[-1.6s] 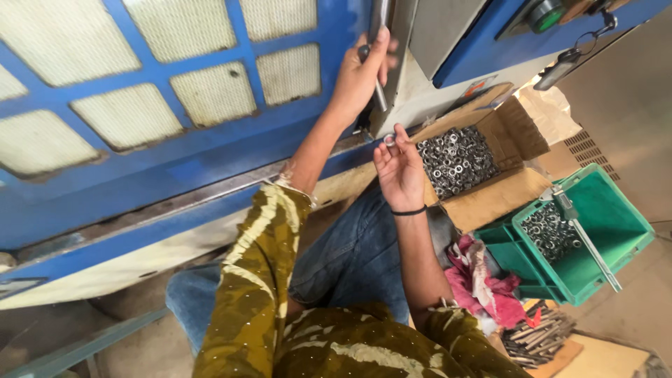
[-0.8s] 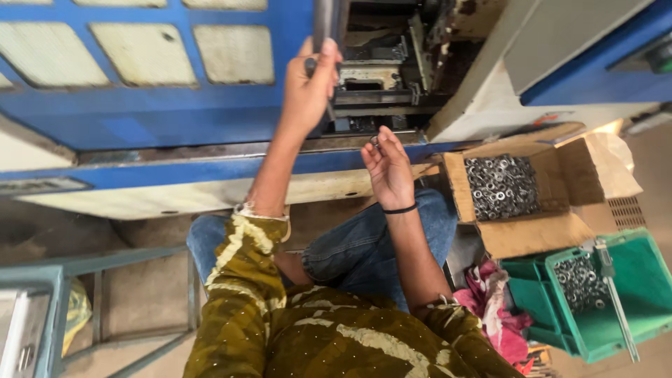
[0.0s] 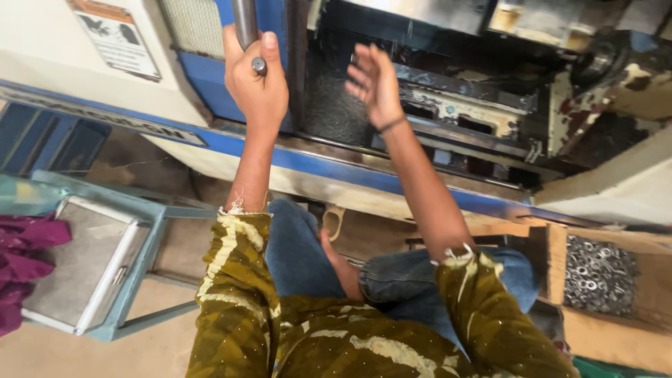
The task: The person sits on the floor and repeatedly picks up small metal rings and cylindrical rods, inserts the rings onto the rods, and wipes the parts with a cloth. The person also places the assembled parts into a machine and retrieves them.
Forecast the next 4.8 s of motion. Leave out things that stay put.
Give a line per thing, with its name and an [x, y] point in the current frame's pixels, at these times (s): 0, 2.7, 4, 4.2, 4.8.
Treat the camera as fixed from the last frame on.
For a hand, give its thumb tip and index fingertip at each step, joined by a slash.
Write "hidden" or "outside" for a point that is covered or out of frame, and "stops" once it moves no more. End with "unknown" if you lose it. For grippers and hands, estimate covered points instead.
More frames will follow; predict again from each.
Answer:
blue sliding machine door with windows: [215, 53] [246, 48] [332, 13] [358, 21] [414, 53]
short steel rod: [258, 66] [213, 42] [420, 83] [464, 96] [539, 148]
small metal ring: hidden hidden hidden outside [663, 271]
left hand: [271, 33]/[275, 57] [222, 10]/[226, 22] [454, 64]/[434, 94] [501, 83]/[470, 112] [576, 143]/[543, 157]
right hand: [377, 51]/[358, 49] [337, 4]/[345, 15] [623, 156]/[657, 156] outside outside

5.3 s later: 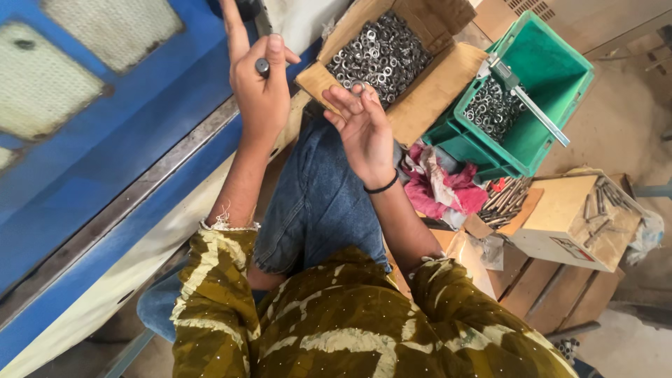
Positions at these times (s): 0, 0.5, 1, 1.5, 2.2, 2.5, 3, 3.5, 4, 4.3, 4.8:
blue sliding machine door with windows: [74, 105] outside stops
short steel rod: [262, 67] [311, 144] [321, 191] [294, 199] [257, 210] hidden hidden hidden hidden hidden hidden
pink and white cloth: [439, 186] [443, 181] [412, 161] [267, 180] [245, 196] [262, 175] [400, 150] [356, 126] [277, 163] [230, 178] [218, 181]
left hand: [274, 36]/[292, 64] [329, 124]/[345, 140] [339, 176]/[351, 192] [292, 202]/[287, 187] [274, 201]/[264, 182] [284, 181]/[279, 163] [392, 174]/[395, 158] [338, 136]/[337, 127] [279, 173]/[271, 157] [242, 182]/[240, 177] [216, 167]/[220, 168]
right hand: [368, 92]/[358, 90] [421, 168]/[435, 162] [441, 155]/[443, 152] [304, 171]/[286, 166] [280, 170]/[258, 170] [297, 161]/[270, 161] [416, 163]/[394, 150] [354, 137]/[336, 131] [292, 170]/[276, 165] [257, 181]/[245, 191] [242, 180]/[231, 185]

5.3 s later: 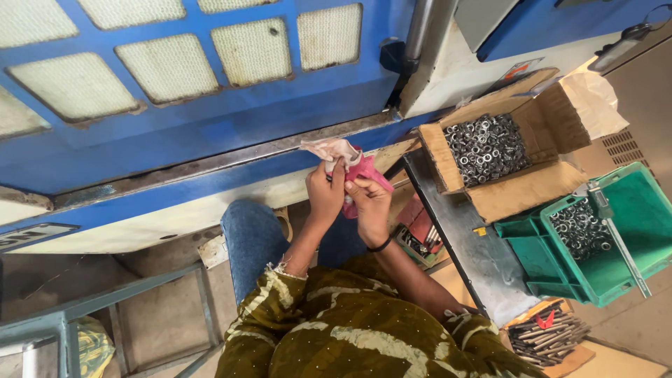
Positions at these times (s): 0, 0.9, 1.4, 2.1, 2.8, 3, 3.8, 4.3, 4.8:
short steel rod: hidden hidden hidden hidden hidden hidden [435, 250] [419, 264] [405, 249]
pink and white cloth: [349, 168] [384, 170] [385, 175] [410, 187] [406, 187] [406, 191] [451, 239] [490, 254] [493, 246]
left hand: [341, 160]/[341, 158] [388, 187]/[383, 188] [379, 180]/[377, 172] [368, 183]/[385, 180] [381, 198]/[399, 197] [381, 202]/[398, 203] [450, 254]/[454, 252] [429, 245]/[434, 240] [411, 217]/[416, 223]
right hand: [349, 182]/[348, 178] [403, 167]/[380, 173] [404, 175]/[386, 176] [418, 198]/[452, 173] [400, 209]/[416, 194] [401, 214]/[409, 207] [454, 274]/[454, 271] [472, 262]/[475, 259] [494, 248]/[494, 256]

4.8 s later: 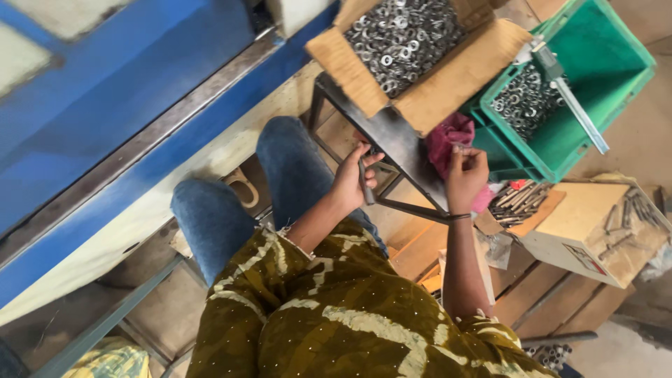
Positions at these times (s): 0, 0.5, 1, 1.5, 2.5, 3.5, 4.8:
short steel rod: [365, 181] [327, 165] [234, 229] [245, 265] [242, 250] [319, 234] [262, 188]
small metal ring: [458, 149] [372, 175] [282, 202] [314, 203] hidden hidden [263, 172]
left hand: [361, 145]/[369, 148] [313, 138]/[320, 135] [247, 226]/[246, 219] [260, 266]/[245, 257] [257, 252]/[238, 251] [328, 239]/[314, 236] [258, 185]/[269, 185]
right hand: [456, 148]/[458, 156] [435, 134]/[439, 144] [288, 224]/[285, 206] [324, 215]/[315, 201] [278, 253]/[279, 252] [299, 182]/[296, 186] [270, 168]/[268, 168]

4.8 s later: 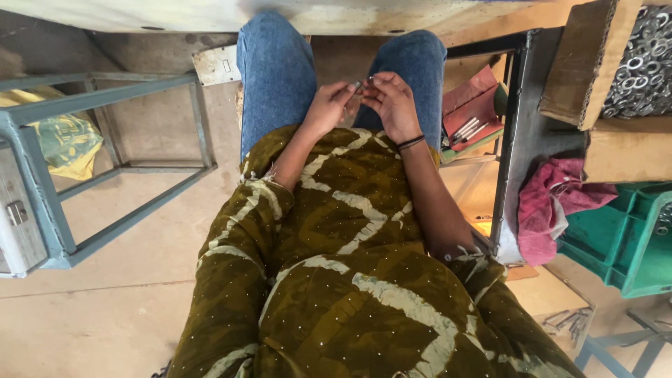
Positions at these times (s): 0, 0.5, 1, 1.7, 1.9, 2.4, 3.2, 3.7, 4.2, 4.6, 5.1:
small metal ring: [371, 80] [364, 86] [364, 88] hidden hidden hidden hidden hidden hidden hidden [353, 91]
left hand: [353, 86]/[360, 96] [352, 82]/[356, 105] [356, 76]/[358, 104] [353, 83]/[352, 104] [351, 80]/[348, 110] [347, 81]/[348, 109] [348, 81]/[350, 108] [346, 79]/[350, 106] [347, 81]/[351, 107] [343, 77]/[359, 90] [345, 81]/[361, 87]
right hand: [380, 81]/[378, 80] [368, 93]/[369, 78] [363, 94]/[365, 80] [369, 84]/[351, 104] [369, 85]/[357, 112] [367, 86]/[356, 109] [366, 83]/[357, 107] [367, 81]/[357, 106] [368, 82]/[358, 105] [363, 85]/[356, 107] [363, 88]/[356, 106]

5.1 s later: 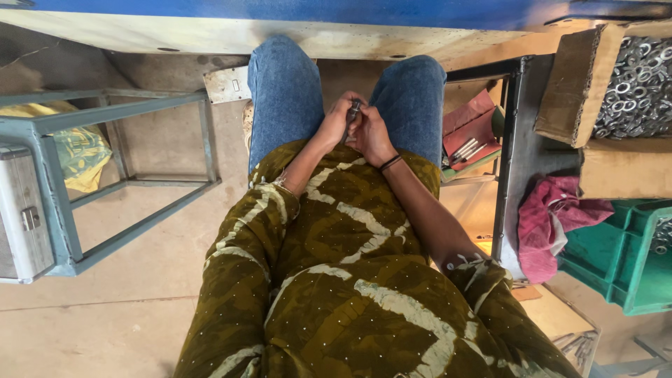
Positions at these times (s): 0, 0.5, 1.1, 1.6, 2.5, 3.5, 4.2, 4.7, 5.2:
left hand: [347, 100]/[363, 106] [349, 92]/[352, 81] [353, 116]/[359, 103] [348, 119]/[356, 110] [346, 113]/[357, 117] [353, 98]/[355, 123] [354, 104]/[352, 124] [352, 99]/[346, 129] [346, 97]/[346, 127]
right hand: [364, 106]/[357, 123] [361, 101]/[354, 111] [376, 99]/[362, 103] [370, 104]/[362, 106] [365, 109]/[364, 98] [377, 104]/[363, 95] [368, 103]/[344, 113] [367, 100]/[344, 114] [365, 103]/[355, 125]

